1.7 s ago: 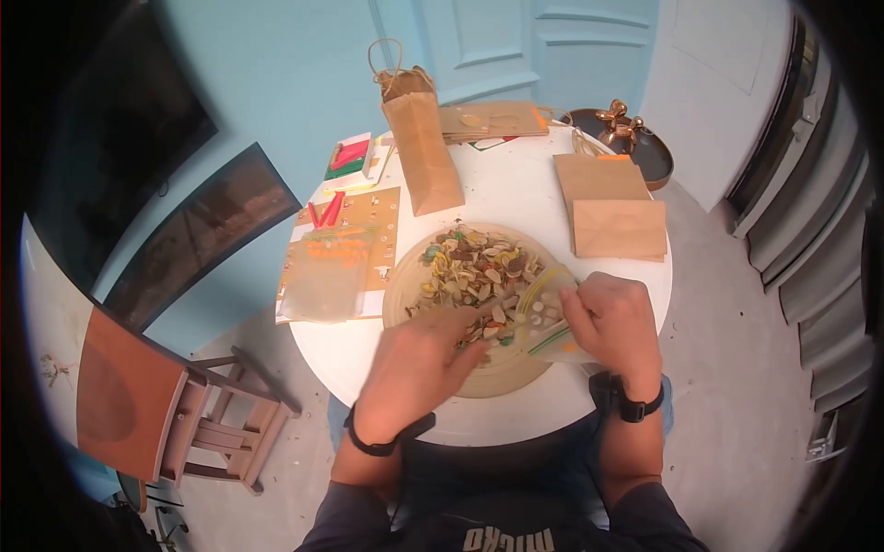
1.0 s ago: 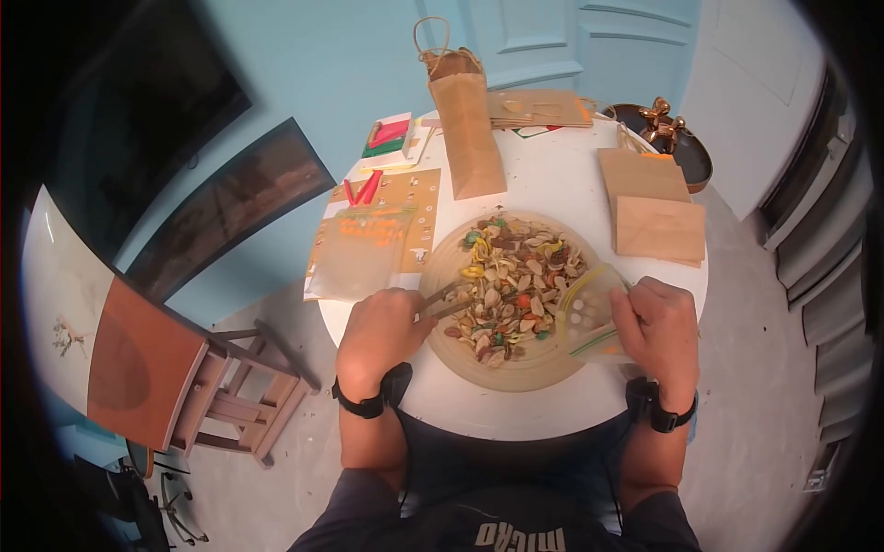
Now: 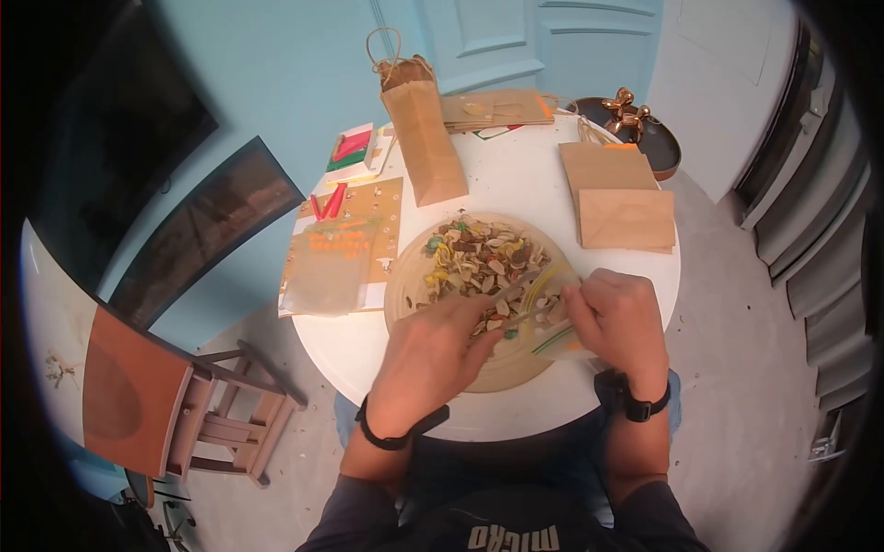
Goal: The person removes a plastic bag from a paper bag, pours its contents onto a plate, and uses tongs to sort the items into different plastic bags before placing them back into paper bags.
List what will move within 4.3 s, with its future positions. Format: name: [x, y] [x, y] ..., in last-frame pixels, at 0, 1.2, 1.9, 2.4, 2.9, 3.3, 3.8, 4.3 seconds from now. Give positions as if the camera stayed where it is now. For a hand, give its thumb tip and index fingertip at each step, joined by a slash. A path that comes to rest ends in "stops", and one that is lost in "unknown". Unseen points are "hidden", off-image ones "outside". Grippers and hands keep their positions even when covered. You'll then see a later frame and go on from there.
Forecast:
small tongs: [511, 304] [424, 322] [464, 310] [431, 302] [425, 303] [420, 294] [419, 295] [504, 344]
left hand: [489, 333]/[480, 303] [404, 348]/[396, 336] [442, 338]/[437, 320] [420, 326]/[407, 305] [416, 325]/[404, 315] [412, 317]/[400, 314] [409, 314]/[399, 307] [488, 361]/[482, 330]
right hand: [569, 289]/[593, 310] [575, 289]/[600, 313] [588, 303]/[611, 323] [582, 303]/[605, 322] stops

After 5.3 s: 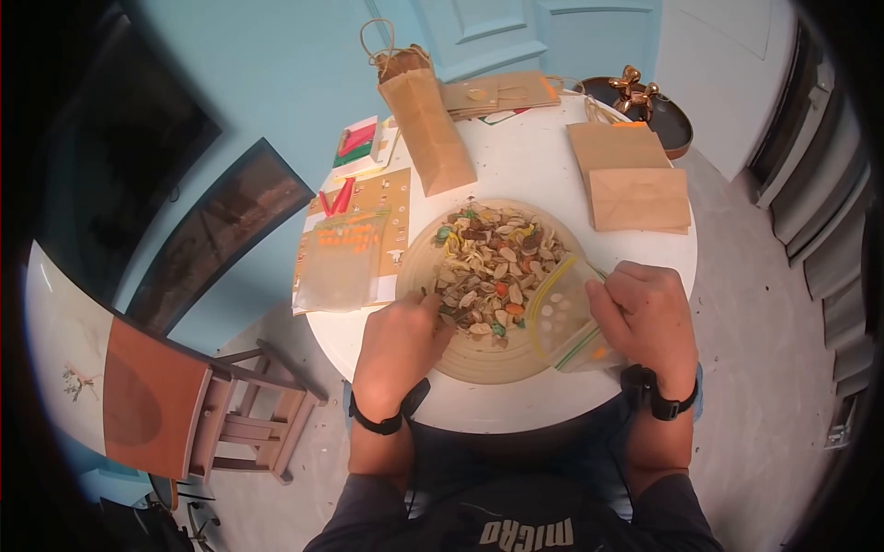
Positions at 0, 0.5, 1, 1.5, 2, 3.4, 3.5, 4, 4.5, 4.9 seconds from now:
small tongs: [439, 298] [451, 299] [452, 290] [487, 291] [419, 295] [436, 320] [430, 319] [432, 305] [448, 299] [440, 299]
left hand: [448, 331]/[435, 307] [448, 319]/[435, 312] [439, 308]/[427, 307] [473, 332]/[463, 302] [406, 316]/[395, 308] [422, 343]/[414, 322] [417, 343]/[408, 324] [409, 324]/[401, 321] [437, 332]/[427, 301] [437, 323]/[426, 308]

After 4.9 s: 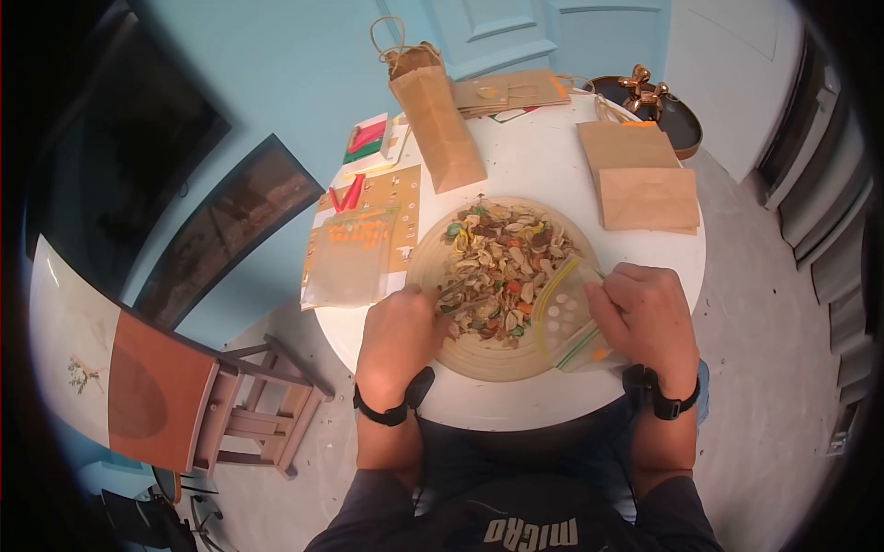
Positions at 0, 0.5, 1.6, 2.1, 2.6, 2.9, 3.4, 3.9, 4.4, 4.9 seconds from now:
small tongs: [449, 295] [457, 296] [474, 298] [491, 282] [447, 288] [447, 288] [518, 300] [408, 297] [427, 335] [445, 311]
left hand: [446, 319]/[434, 305] [444, 316]/[433, 309] [453, 318]/[443, 313] [479, 320]/[469, 288] [437, 306]/[427, 302] [438, 302]/[427, 303] [490, 329]/[487, 309] [400, 322]/[390, 312] [411, 357]/[404, 332] [431, 343]/[429, 316]
right hand: [593, 288]/[617, 307] [597, 289]/[621, 308] [603, 290]/[627, 310] [602, 288]/[624, 308] [596, 289]/[621, 309] [595, 290]/[620, 309] [596, 289]/[621, 307] [607, 292]/[631, 311] [603, 290]/[628, 310] [613, 287]/[637, 309]

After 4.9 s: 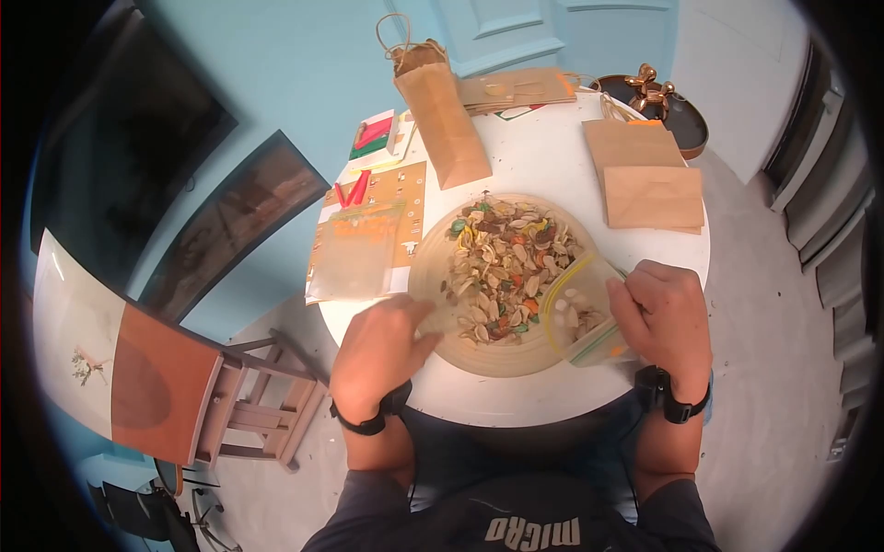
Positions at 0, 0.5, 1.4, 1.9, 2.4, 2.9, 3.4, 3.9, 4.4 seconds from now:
small tongs: [447, 306] [487, 306] [478, 285] [481, 282] [509, 290] [450, 288] [458, 289] [448, 288] [470, 290]
left hand: [433, 338]/[431, 311] [481, 339]/[477, 308] [481, 308]/[465, 300] [467, 298]/[455, 297] [503, 326]/[497, 291] [441, 310]/[433, 288] [457, 311]/[442, 297] [440, 305]/[424, 305] [457, 308]/[445, 306]
right hand: [615, 284]/[639, 307] [634, 279]/[657, 304] [633, 283]/[656, 308] [625, 284]/[648, 307] [614, 282]/[637, 304] stops

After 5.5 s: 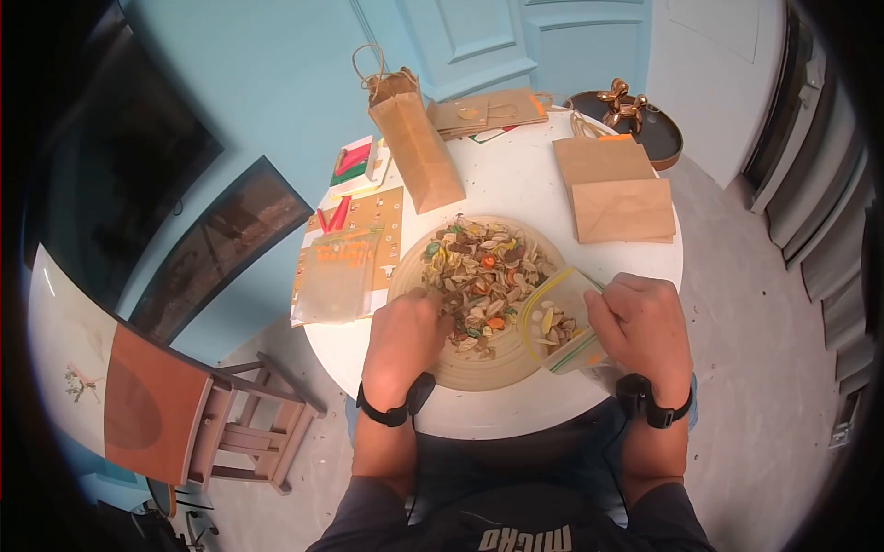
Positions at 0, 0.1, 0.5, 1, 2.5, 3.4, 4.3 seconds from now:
small tongs: [447, 295] [447, 296] [441, 300] [448, 293] [459, 287] [457, 323] [452, 297]
clear zip bag with yellow-green seal: [561, 323] [560, 323] [560, 323] [565, 322] [566, 323] [568, 323] [587, 316]
left hand: [449, 320]/[436, 308] [445, 319]/[434, 309] [432, 313]/[423, 308] [450, 318]/[439, 291] [457, 302]/[444, 294] [448, 344]/[439, 320] [454, 330]/[441, 304]
right hand: [592, 296]/[614, 318] [592, 296]/[614, 317] [587, 296]/[609, 317] [597, 295]/[619, 315] [593, 296]/[615, 316] [598, 296]/[619, 317] [622, 289]/[641, 311]

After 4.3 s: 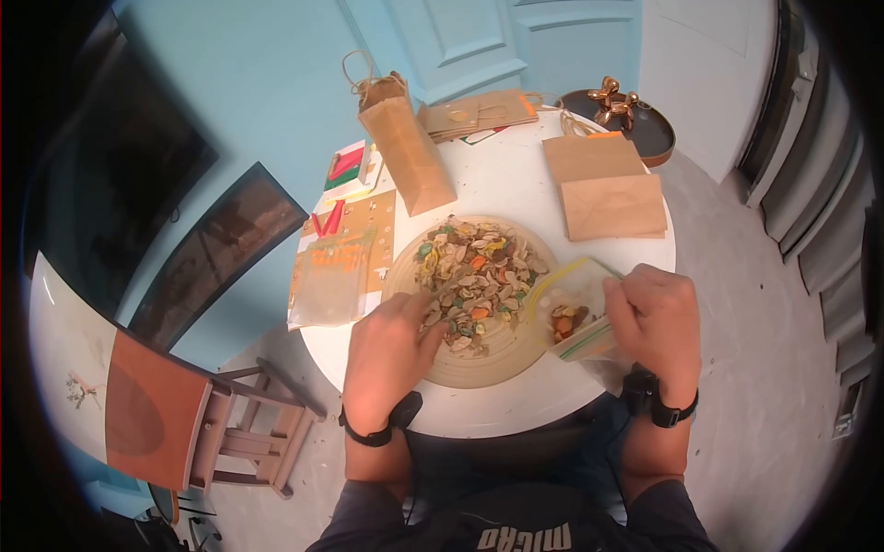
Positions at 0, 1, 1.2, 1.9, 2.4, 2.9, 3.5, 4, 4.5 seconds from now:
small tongs: [442, 297] [414, 303] [449, 318] [447, 311] [452, 301] [438, 294] [504, 311] [436, 290] [430, 288]
left hand: [444, 329]/[431, 304] [408, 320]/[395, 315] [431, 330]/[417, 329] [431, 327]/[425, 324] [447, 326]/[439, 304] [438, 309]/[428, 303] [478, 335]/[474, 313] [439, 309]/[427, 297] [427, 307]/[420, 303]
right hand: [610, 285]/[629, 306] [620, 276]/[640, 304] [614, 278]/[634, 305] [595, 283]/[617, 308] [578, 282]/[597, 303] [585, 282]/[606, 301] stops

